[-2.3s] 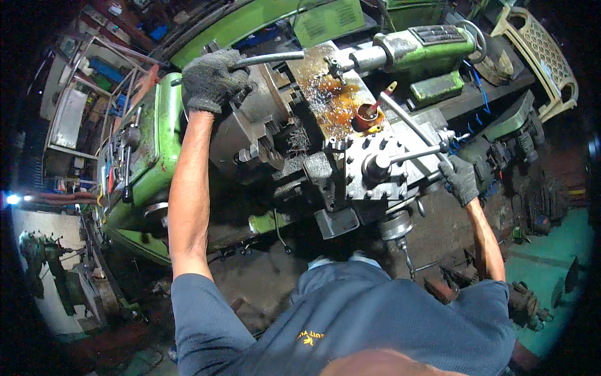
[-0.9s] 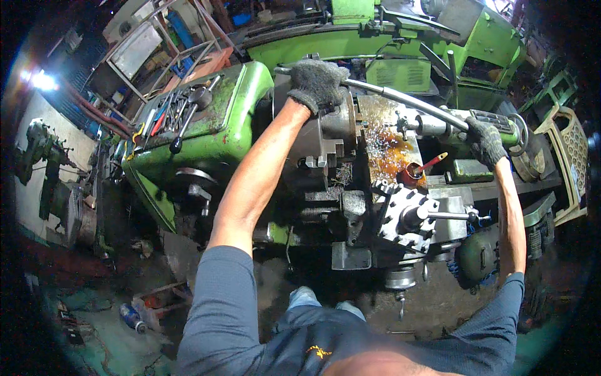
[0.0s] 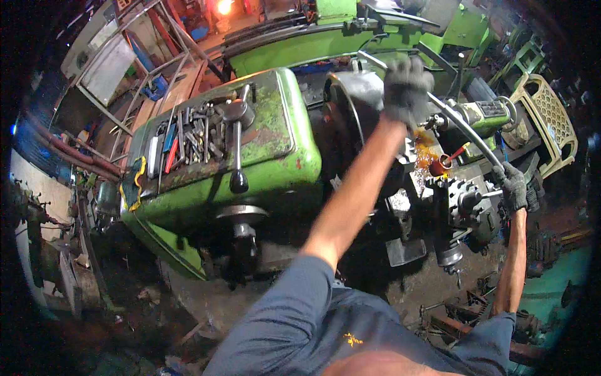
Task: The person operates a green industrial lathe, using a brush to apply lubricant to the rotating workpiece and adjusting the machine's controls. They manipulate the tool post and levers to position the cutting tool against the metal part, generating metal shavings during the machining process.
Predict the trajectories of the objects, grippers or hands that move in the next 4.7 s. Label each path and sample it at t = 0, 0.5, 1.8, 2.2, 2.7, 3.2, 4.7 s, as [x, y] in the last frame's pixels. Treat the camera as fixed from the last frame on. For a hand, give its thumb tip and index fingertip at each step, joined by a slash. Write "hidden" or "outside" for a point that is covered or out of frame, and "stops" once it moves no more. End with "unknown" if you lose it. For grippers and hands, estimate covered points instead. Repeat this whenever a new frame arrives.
T-handle chuck key: [377, 63] [380, 60] [406, 100] [403, 115] [377, 238] [283, 246] [287, 261]
long steel pipe: [472, 136] [475, 140] [456, 213] [482, 254] [474, 229] [472, 223] [462, 227]
left hand: [427, 98]/[425, 91] [501, 148]/[503, 155] [401, 101]/[399, 96] [394, 110]/[391, 107] [379, 230]/[372, 235] [287, 250]/[278, 248] [338, 273]/[337, 274]
right hand: [497, 168]/[501, 176] [500, 177]/[502, 169] [471, 250]/[473, 255] [480, 283]/[481, 291] [476, 252]/[472, 263] [469, 234]/[470, 238] [481, 241]/[475, 247]

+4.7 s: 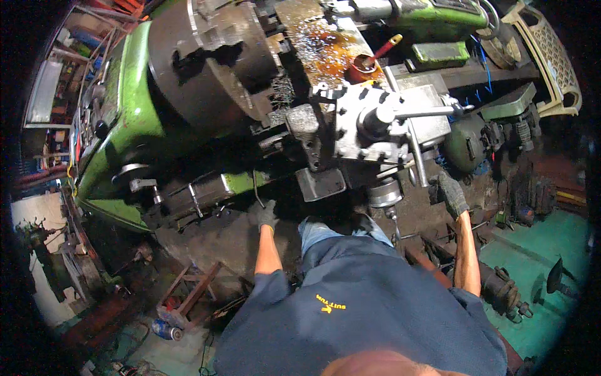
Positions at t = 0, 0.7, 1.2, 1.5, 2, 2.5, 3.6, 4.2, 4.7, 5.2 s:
long steel pipe: [416, 153] [397, 119] [405, 128] [403, 133] [408, 137] [408, 145] [414, 140] [428, 161] stops
left hand: [271, 204]/[272, 206] [285, 235]/[283, 236] [316, 280]/[312, 277] [306, 267]/[300, 264] [314, 275]/[312, 275] [312, 266]/[308, 268] [308, 254]/[305, 254] [330, 232]/[323, 228] [349, 238]/[343, 234] [432, 191]/[424, 178]
right hand: [442, 175]/[435, 182] [410, 162]/[407, 162] [413, 172]/[411, 176] [415, 181]/[411, 183] [415, 183]/[408, 185] [413, 186]/[405, 185] [417, 175]/[414, 178] [398, 117]/[392, 80] [389, 111]/[365, 85] [442, 150]/[416, 139]

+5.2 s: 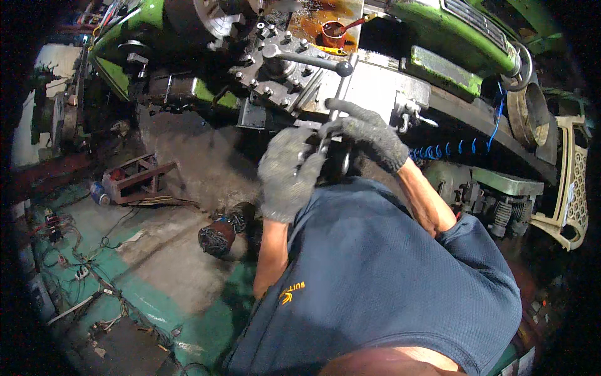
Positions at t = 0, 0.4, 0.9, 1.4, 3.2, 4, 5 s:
red-handled brush: [354, 24] [354, 24] [354, 24] [354, 24] [354, 24] [355, 22] [339, 20]
small metal rod: hidden [296, 132] [248, 133] [227, 126] hidden hidden hidden
left hand: [311, 157]/[304, 135] [311, 137]/[307, 144] [260, 135]/[261, 132] [224, 124]/[233, 113] [209, 146]/[208, 146] [268, 63]/[269, 48] [295, 59]/[296, 55]
right hand: [342, 121]/[330, 105] [329, 135]/[323, 124] [331, 99]/[336, 79] [346, 91]/[347, 82] [337, 193]/[340, 193] [362, 33]/[370, 31] [348, 25]/[340, 20]

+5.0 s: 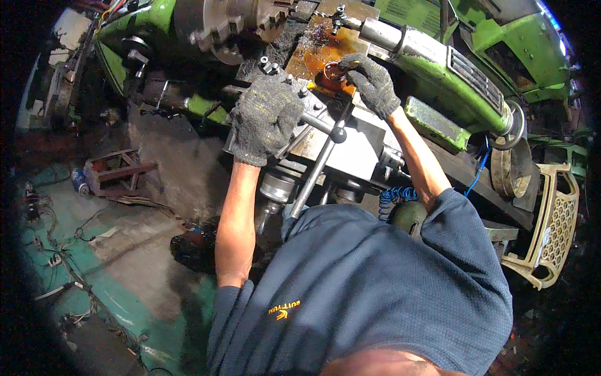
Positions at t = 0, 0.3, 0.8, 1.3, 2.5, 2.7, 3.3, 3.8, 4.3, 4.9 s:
red-handled brush: [345, 70] [353, 74] [366, 79] [334, 10] [313, 11] [313, 11] [364, 57] [361, 74] stops
left hand: [294, 109]/[295, 103] [292, 108]/[295, 99] [291, 106]/[294, 97] [293, 108]/[294, 99] [294, 109]/[292, 103] [296, 110]/[294, 104] [297, 102]/[293, 98] [287, 104]/[290, 94] [264, 110]/[256, 104] [280, 127]/[276, 115]
right hand: [352, 73]/[345, 65] [362, 80]/[354, 71] [375, 74]/[375, 68] [348, 10]/[352, 10] [323, 16]/[326, 10] [321, 15]/[324, 9] [370, 53]/[374, 49] [450, 115]/[454, 113] [464, 144]/[465, 148] [470, 161]/[470, 165]

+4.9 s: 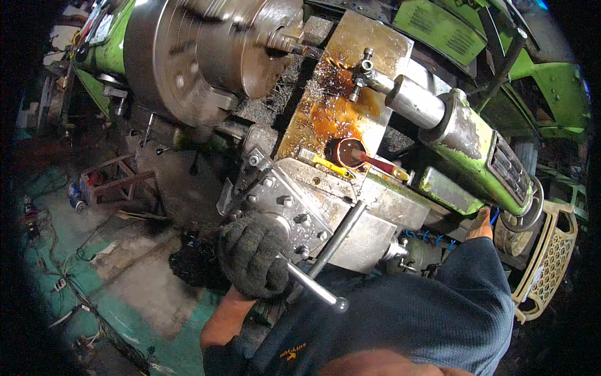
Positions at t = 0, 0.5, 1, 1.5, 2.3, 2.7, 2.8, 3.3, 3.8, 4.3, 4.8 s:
green lathe tailstock: [479, 158] [479, 158] [467, 146] [485, 163] [478, 151] stops
left hand: [274, 250]/[270, 230] [275, 250]/[272, 231] [280, 246]/[278, 230] [225, 261]/[215, 247] [243, 290]/[241, 287] [212, 254]/[209, 250] [204, 232]/[203, 228] [93, 108]/[88, 94] [122, 18]/[115, 24] [123, 16]/[114, 24] [116, 18]/[112, 24]
right hand: [478, 209]/[477, 213] [475, 201]/[474, 205] [469, 194]/[467, 198] [462, 211]/[465, 206] [347, 260]/[342, 243] [348, 265]/[342, 249] [351, 266]/[344, 248] [383, 226]/[387, 220] [385, 218]/[393, 215] stops

